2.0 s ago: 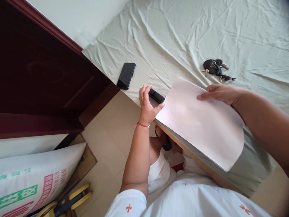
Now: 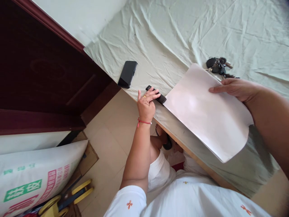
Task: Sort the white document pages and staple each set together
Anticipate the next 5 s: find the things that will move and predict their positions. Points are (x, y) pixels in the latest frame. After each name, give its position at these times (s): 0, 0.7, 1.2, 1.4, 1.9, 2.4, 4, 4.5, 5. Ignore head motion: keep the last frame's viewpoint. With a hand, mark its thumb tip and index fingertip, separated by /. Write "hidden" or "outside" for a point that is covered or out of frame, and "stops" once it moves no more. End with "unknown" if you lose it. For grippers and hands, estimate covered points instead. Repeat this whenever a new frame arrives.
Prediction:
stack of white document pages: (208, 112) (214, 118) (169, 89) (174, 94) (172, 81) (167, 92) (165, 95) (172, 90) (169, 91)
left hand: (151, 99)/(161, 97) (153, 100)/(160, 93) (135, 92)/(152, 89) (157, 96)/(156, 96) (150, 88)/(150, 88) (147, 101)/(144, 102) (150, 102)/(146, 96) (149, 100)/(143, 96) (149, 99)/(145, 96)
right hand: (208, 91)/(208, 95) (219, 102)/(223, 108) (185, 81)/(185, 88) (187, 85)/(186, 91) (188, 85)/(190, 84) (188, 84)/(188, 83) (193, 75)/(193, 78) (190, 83)/(189, 80) unknown

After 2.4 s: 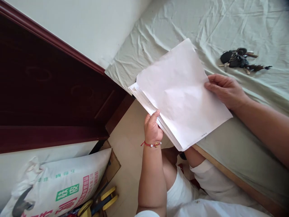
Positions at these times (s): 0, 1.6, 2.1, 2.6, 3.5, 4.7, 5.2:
stack of white document pages: (180, 96) (178, 100) (185, 94) (181, 95) (184, 91) (175, 93) (183, 96)
left hand: (159, 109)/(157, 110) (163, 109)/(159, 104) (162, 107)/(155, 104) (162, 107)/(157, 104) (152, 105)/(153, 106) stops
right hand: (202, 85)/(202, 84) (206, 74)/(207, 78) (204, 83)/(203, 80) unknown

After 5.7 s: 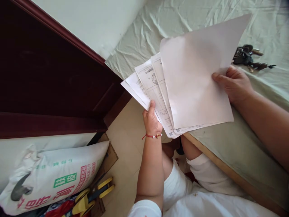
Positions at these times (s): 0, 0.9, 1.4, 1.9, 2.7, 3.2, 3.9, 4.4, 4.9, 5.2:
stack of white document pages: (187, 83) (190, 85) (177, 97) (187, 94) (192, 88) (194, 88) (185, 102) (194, 95) (195, 89) (194, 89)
left hand: (153, 98)/(154, 98) (156, 100)/(156, 98) (156, 99)/(156, 97) (157, 100)/(158, 99) (155, 100)/(162, 101) (162, 99)/(163, 97) (160, 99)/(156, 94) (163, 100)/(162, 97) (156, 100)/(157, 97) (157, 100)/(160, 98)

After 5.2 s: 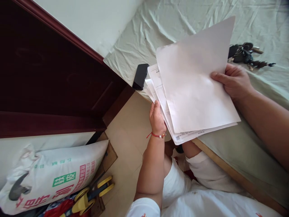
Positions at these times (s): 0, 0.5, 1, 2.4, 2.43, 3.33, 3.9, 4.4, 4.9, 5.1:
stack of white document pages: (194, 87) (193, 87) (192, 88) (186, 99) (186, 99) (186, 99) (194, 88) (192, 92) stops
left hand: (157, 98)/(160, 96) (156, 98)/(163, 94) (162, 98)/(166, 100) (160, 97)/(161, 93) (160, 97)/(161, 93) (159, 97)/(161, 93) (161, 98)/(164, 99) (163, 98)/(167, 98) (164, 99)/(169, 100) (167, 99)/(170, 99)

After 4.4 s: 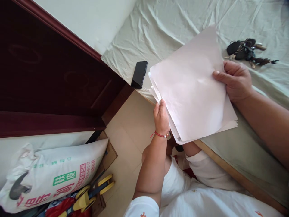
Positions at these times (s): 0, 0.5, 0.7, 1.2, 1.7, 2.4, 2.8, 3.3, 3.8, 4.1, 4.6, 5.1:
stack of white document pages: (192, 90) (193, 90) (193, 90) (192, 91) (192, 91) (195, 90) (199, 88) (195, 93) (198, 107) (199, 106) (198, 104) (195, 106)
left hand: (163, 97)/(167, 96) (164, 98)/(169, 99) (167, 98)/(170, 98) (167, 98)/(169, 97) (166, 99)/(170, 97) (167, 103)/(166, 93) (166, 101)/(167, 91) (167, 96)/(169, 90) (157, 95)/(161, 94) (158, 93)/(158, 90) (158, 91)/(161, 90) (156, 89)/(157, 85)
right hand: (211, 75)/(213, 71) (211, 76)/(211, 68) (213, 76)/(211, 68) (213, 74)/(209, 71) (211, 76)/(208, 71) (216, 65)/(212, 62) (226, 65)/(216, 63) (231, 59)/(215, 60) (207, 78)/(205, 74) (208, 76)/(206, 75) (208, 75)/(209, 74) (209, 77)/(213, 75)

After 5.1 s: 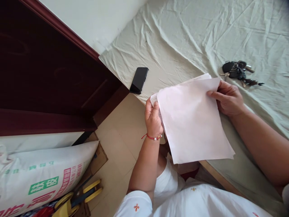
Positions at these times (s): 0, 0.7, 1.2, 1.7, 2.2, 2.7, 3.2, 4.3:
stack of white document pages: (193, 119) (194, 121) (195, 122) (195, 122) (195, 120) (195, 120) (195, 120) (198, 125)
left hand: (158, 100)/(158, 95) (161, 101)/(157, 93) (162, 101)/(157, 99) (161, 100)/(162, 97) (162, 100)/(159, 93) (164, 100)/(160, 97) (165, 101)/(160, 98) (159, 97)/(161, 98)
right hand: (207, 94)/(210, 91) (209, 90)/(212, 92) (208, 90)/(210, 92) (208, 89)/(208, 89) (210, 89)/(208, 89) (209, 88)/(208, 89) (208, 87)/(209, 89) (203, 89)/(215, 94)

